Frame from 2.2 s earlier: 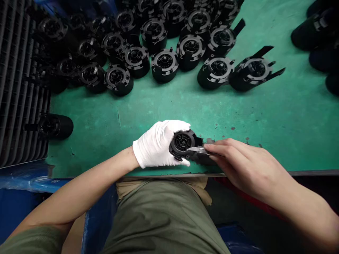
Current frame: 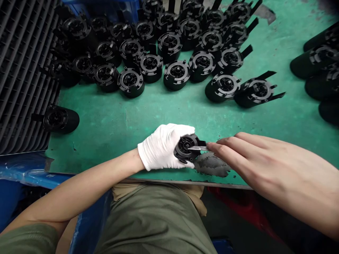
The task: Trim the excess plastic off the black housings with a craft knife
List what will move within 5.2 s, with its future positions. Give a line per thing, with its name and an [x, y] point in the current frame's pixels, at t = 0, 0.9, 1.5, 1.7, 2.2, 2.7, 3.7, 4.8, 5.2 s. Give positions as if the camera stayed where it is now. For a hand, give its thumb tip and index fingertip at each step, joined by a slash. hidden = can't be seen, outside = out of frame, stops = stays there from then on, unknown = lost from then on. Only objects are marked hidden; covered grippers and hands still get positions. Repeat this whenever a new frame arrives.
black plastic housing: [186, 147] [181, 139] [180, 133] [183, 136] [185, 143] [183, 142] [184, 144] stops
metal craft knife: [204, 148] [221, 138] [211, 141] [219, 142] [213, 140] [224, 138] [209, 144] [196, 144] [217, 142]
left hand: [201, 172]/[193, 137] [181, 159]/[177, 117] [191, 155]/[178, 116] [191, 154]/[183, 117] [181, 158]/[188, 122] [181, 161]/[173, 124] [196, 167]/[189, 129] [192, 164]/[188, 129] [189, 167]/[196, 133]
right hand: [230, 156]/[213, 155] [222, 148]/[218, 134] [215, 147]/[210, 138] [226, 154]/[223, 144] [218, 145]/[217, 138] [226, 145]/[225, 139] [217, 151]/[207, 140] [221, 159]/[197, 143] [226, 149]/[212, 136]

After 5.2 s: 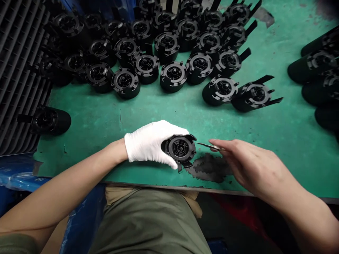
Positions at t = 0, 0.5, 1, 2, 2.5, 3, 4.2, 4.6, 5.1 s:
metal craft knife: [213, 147] [201, 145] [199, 145] [198, 144] [199, 150] [200, 150] [202, 145] [201, 144] [199, 144]
right hand: [222, 155]/[208, 141] [209, 151]/[202, 140] [208, 151]/[201, 141] [221, 146]/[204, 141] [207, 157]/[202, 144] [209, 159]/[204, 144] [223, 150]/[206, 141] [224, 144]/[204, 139] [225, 145]/[203, 141]

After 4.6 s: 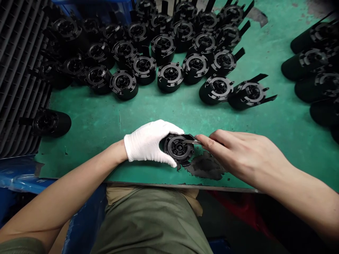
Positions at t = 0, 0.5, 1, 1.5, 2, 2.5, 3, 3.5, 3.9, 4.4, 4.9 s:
black plastic housing: [179, 148] [179, 148] [179, 148] [177, 145] [173, 143] [174, 146] stops
metal craft knife: [198, 142] [197, 142] [206, 144] [204, 153] [196, 152] [191, 151] [191, 151] [195, 153] [193, 151] [193, 151] [191, 149]
left hand: [179, 170]/[183, 135] [179, 170]/[184, 135] [180, 171]/[186, 137] [182, 174]/[170, 137] [176, 170]/[180, 125] [183, 164]/[180, 140] stops
right hand: [220, 142]/[201, 138] [222, 142]/[201, 139] [214, 148]/[208, 140] [210, 161]/[204, 149] [202, 158]/[197, 147] [199, 157]/[194, 148] [208, 157]/[196, 149] [202, 161]/[199, 150] [211, 159]/[198, 149] [209, 158]/[197, 148] [213, 155]/[198, 147]

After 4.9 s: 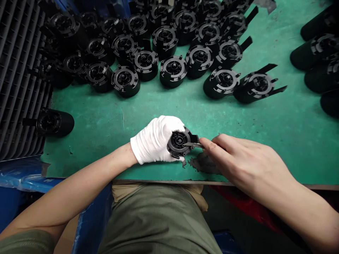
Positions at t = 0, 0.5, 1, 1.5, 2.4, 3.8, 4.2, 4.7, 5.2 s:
metal craft knife: [198, 145] [198, 149] [196, 154] [202, 156] [199, 154] [198, 153] [207, 148] [200, 147] [200, 151]
left hand: [191, 162]/[183, 137] [193, 168]/[182, 138] [192, 168]/[181, 139] [194, 173]/[174, 138] [184, 166]/[185, 130] stops
right hand: [221, 151]/[205, 143] [230, 163]/[205, 147] [210, 166]/[201, 153] [204, 166]/[202, 154] [206, 165]/[202, 147] [220, 173]/[203, 151] [222, 156]/[209, 146] [220, 153]/[205, 145] [228, 164]/[206, 149]

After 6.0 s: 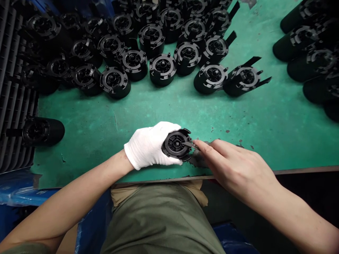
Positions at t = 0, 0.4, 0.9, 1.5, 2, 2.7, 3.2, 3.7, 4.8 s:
black plastic housing: [176, 145] [176, 145] [176, 145] [176, 145] [176, 145] [176, 145] [176, 145] [176, 145] [176, 137]
metal craft knife: [194, 145] [194, 144] [191, 141] [197, 139] [194, 144] [193, 145] [194, 149] [200, 151] [212, 131]
left hand: [182, 163]/[179, 128] [182, 163]/[178, 128] [182, 163]/[178, 129] [183, 163]/[179, 129] [182, 162]/[178, 129] [182, 162]/[179, 128] [181, 162]/[180, 129] [180, 163]/[179, 128] [189, 157]/[172, 114]
right hand: [214, 153]/[198, 142] [220, 152]/[197, 142] [214, 139]/[194, 137] [215, 133]/[199, 134] [206, 151]/[197, 141] [216, 154]/[198, 142] [213, 154]/[199, 146] [205, 154]/[199, 147] [219, 136]/[211, 129]

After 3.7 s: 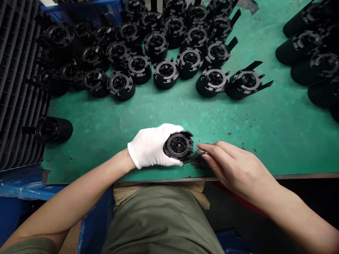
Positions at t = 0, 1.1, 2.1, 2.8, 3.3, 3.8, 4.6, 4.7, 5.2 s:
black plastic housing: [178, 146] [178, 138] [180, 137] [182, 136] stops
metal craft knife: [201, 152] [213, 133] [199, 129] [199, 129] [201, 129] [201, 133] stops
left hand: [181, 164]/[180, 130] [190, 158]/[174, 115] [189, 157]/[186, 126] [191, 159]/[188, 131] [192, 159]/[191, 131] [188, 157]/[192, 131] stops
right hand: [205, 156]/[200, 149] [220, 138]/[212, 131] [221, 126]/[203, 125] [213, 121]/[197, 126] [215, 128]/[203, 125] [220, 129]/[201, 128] [226, 131]/[204, 128] stops

